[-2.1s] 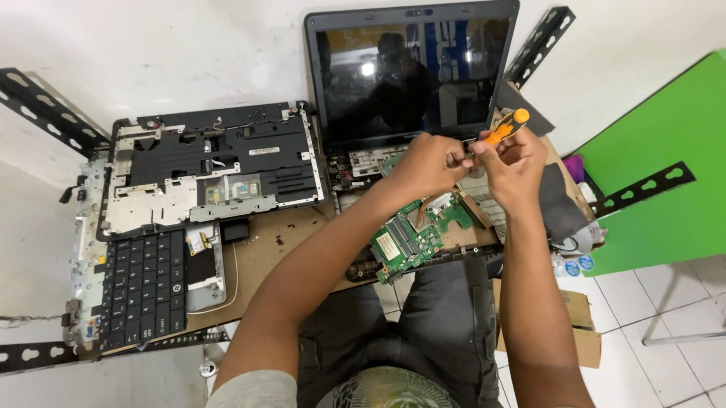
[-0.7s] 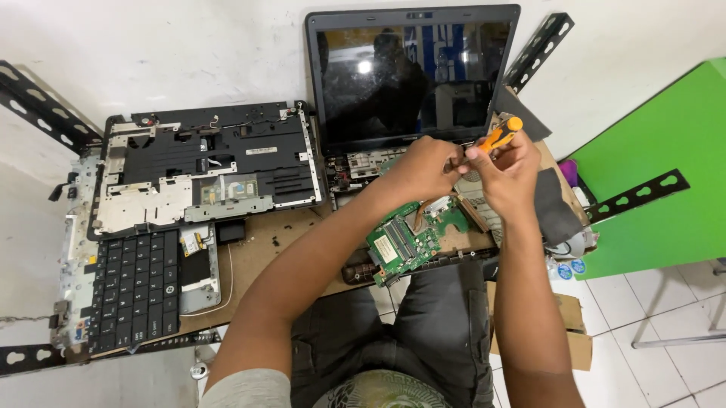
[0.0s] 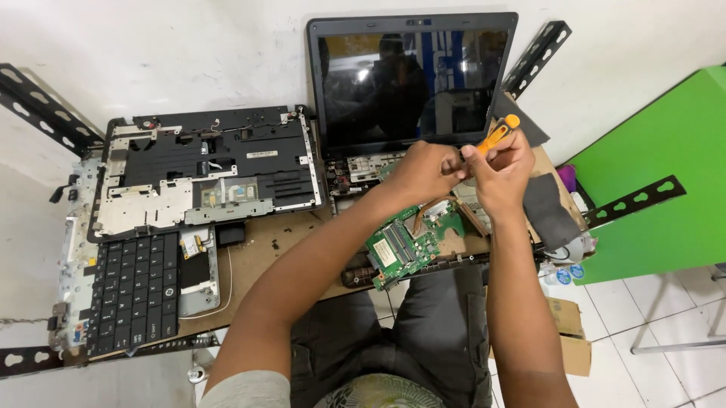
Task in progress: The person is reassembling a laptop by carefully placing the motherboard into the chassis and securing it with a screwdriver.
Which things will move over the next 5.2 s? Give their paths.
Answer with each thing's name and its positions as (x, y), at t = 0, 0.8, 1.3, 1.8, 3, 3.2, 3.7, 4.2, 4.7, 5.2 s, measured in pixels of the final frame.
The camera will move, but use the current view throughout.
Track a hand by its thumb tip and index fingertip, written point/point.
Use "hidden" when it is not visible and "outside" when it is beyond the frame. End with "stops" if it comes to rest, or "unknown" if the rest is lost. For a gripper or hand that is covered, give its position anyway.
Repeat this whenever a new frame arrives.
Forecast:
orange and black screwdriver: (487, 144) (493, 152) (495, 158) (521, 145) (481, 169) (479, 170) (478, 173) (477, 179) stops
left hand: (461, 172)/(454, 177) (462, 173)/(456, 178) (458, 177)/(452, 181) (444, 198)/(445, 189) (431, 205)/(429, 199) (430, 206)/(429, 199) (431, 206)/(429, 200) (495, 169)/(500, 136) (507, 188)/(509, 162) (493, 167)/(505, 153)
right hand: (467, 145)/(489, 149) (474, 152)/(479, 149) (478, 150)/(491, 154) (490, 155)/(492, 136) (458, 184)/(455, 173) (457, 184)/(454, 173) (451, 188)/(453, 180) (453, 188)/(462, 198) (456, 194)/(451, 185) (444, 190)/(450, 193)

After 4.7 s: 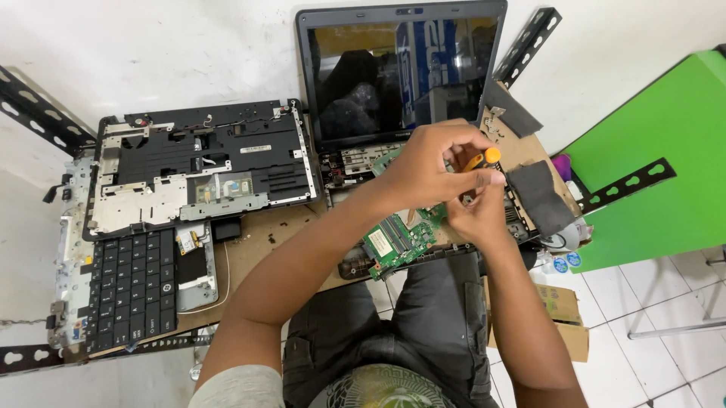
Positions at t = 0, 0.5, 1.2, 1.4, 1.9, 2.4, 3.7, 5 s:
orange and black screwdriver: (472, 169) (467, 166) (472, 168) (479, 164) (465, 160) (459, 158) (467, 151) (479, 170)
green laptop motherboard: (408, 215) (408, 215) (408, 215) (408, 215) (408, 215) (411, 213) (421, 213) (423, 221)
left hand: (498, 173)/(499, 147) (484, 152)/(495, 139) (496, 167)/(506, 145) (497, 158)/(510, 137) (444, 131)/(436, 125) (419, 158)/(402, 154) (433, 151)/(432, 150) (494, 146)/(512, 128)
right hand: (450, 183)/(444, 173) (437, 178)/(442, 181) (448, 181)/(447, 172) (454, 188)/(454, 193) (440, 183)/(455, 193) (435, 178)/(451, 187) (442, 174)/(459, 181) (455, 185)/(461, 192)

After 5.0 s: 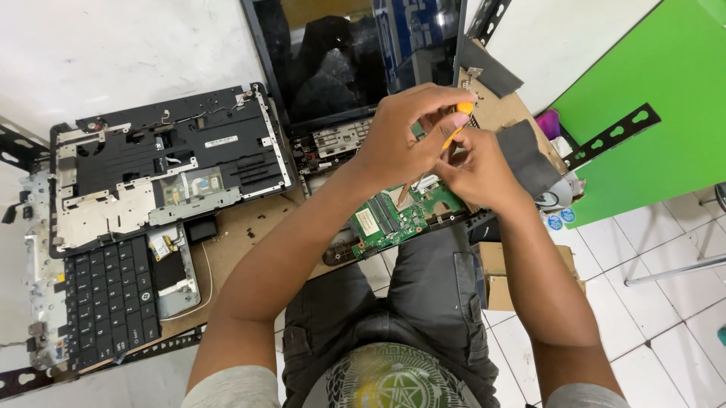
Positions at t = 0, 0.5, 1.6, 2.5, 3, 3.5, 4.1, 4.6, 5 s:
orange and black screwdriver: (449, 138) (453, 150) (458, 124) (453, 105) (439, 105) (436, 104) (427, 112) (431, 120) (421, 124)
green laptop motherboard: (403, 196) (403, 196) (405, 174) (386, 150) (379, 145) (377, 144) (374, 147) stops
left hand: (460, 111)/(477, 89) (462, 104)/(482, 103) (408, 165)/(378, 143) (382, 145)/(355, 129) (373, 139)/(352, 125) (372, 149)/(355, 130) (367, 147)/(354, 130) (369, 153)/(356, 136) (372, 151)/(356, 136)
right hand: (429, 156)/(435, 163) (437, 165)/(441, 167) (431, 140)/(440, 143) (423, 118)/(428, 118) (411, 115)/(417, 120) (408, 115)/(414, 119) (401, 121)/(410, 132) (403, 126)/(414, 148) (398, 128)/(407, 141)

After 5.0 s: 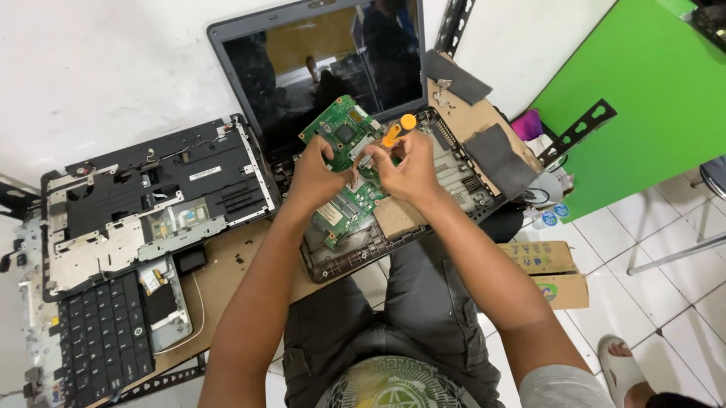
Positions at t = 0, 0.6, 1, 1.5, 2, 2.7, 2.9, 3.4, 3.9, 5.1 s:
orange and black screwdriver: (390, 138) (380, 133) (374, 130) (370, 130) (368, 134) (368, 134) (367, 133) (373, 124) (388, 125) (385, 134)
green laptop motherboard: (352, 168) (347, 168) (344, 172) (344, 172) (344, 172) (344, 172) (344, 172) (344, 172) (344, 167) (358, 188)
left hand: (348, 168)/(332, 156) (342, 165)/(324, 156) (335, 143)/(341, 136) (367, 146)/(367, 138) (368, 146)/(366, 139) (369, 145)/(365, 137) (368, 144)/(365, 136) (368, 138)/(365, 138) (341, 172)/(317, 161) (336, 170)/(337, 165)
right hand: (369, 144)/(379, 155) (359, 136)/(374, 148) (355, 134)/(370, 149) (361, 139)/(370, 152) (366, 139)/(370, 154) (364, 139)/(372, 154) (364, 138)/(371, 154) (370, 137)/(375, 146) (368, 146)/(379, 149) (370, 163)/(381, 164)

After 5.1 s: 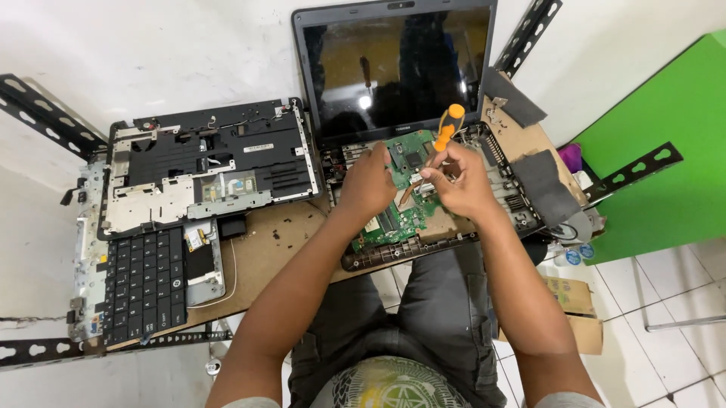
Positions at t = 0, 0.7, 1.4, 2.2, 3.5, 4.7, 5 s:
green laptop motherboard: (404, 188) (408, 203) stops
left hand: (386, 166)/(387, 163) (429, 169)/(437, 155) (432, 163)/(437, 159) (465, 133)/(462, 121) (459, 123)/(468, 121) (452, 121)/(462, 120) (455, 118)/(462, 119)

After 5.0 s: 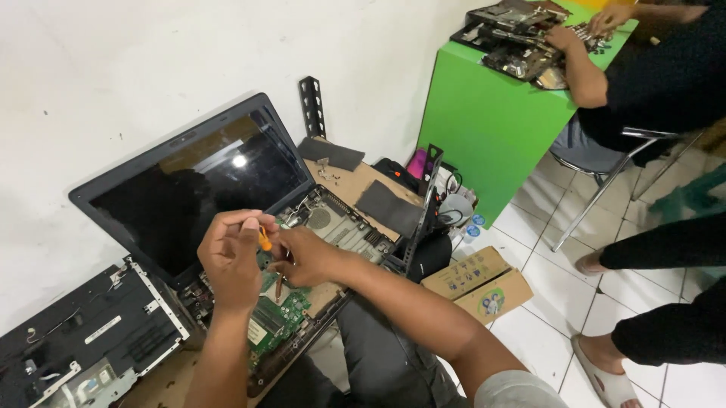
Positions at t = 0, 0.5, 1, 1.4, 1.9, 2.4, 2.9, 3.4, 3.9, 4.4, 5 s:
left hand: (252, 216)/(262, 212) (254, 217)/(262, 217) (256, 222)/(261, 221) (269, 218)/(286, 227) (260, 211)/(277, 229) (253, 209)/(271, 230) (254, 212)/(267, 232) (265, 209)/(271, 232) (264, 213)/(271, 235) (263, 212)/(271, 234) (262, 211)/(260, 219)
right hand: (274, 265)/(280, 263) (274, 264)/(277, 262) (273, 267)/(279, 267) (277, 262)/(286, 259) (282, 263)/(287, 263) (284, 265)/(296, 263) (299, 261)/(302, 266) (301, 257)/(305, 256) (300, 251)/(297, 252) (294, 251)/(282, 252) (273, 262)/(280, 264)

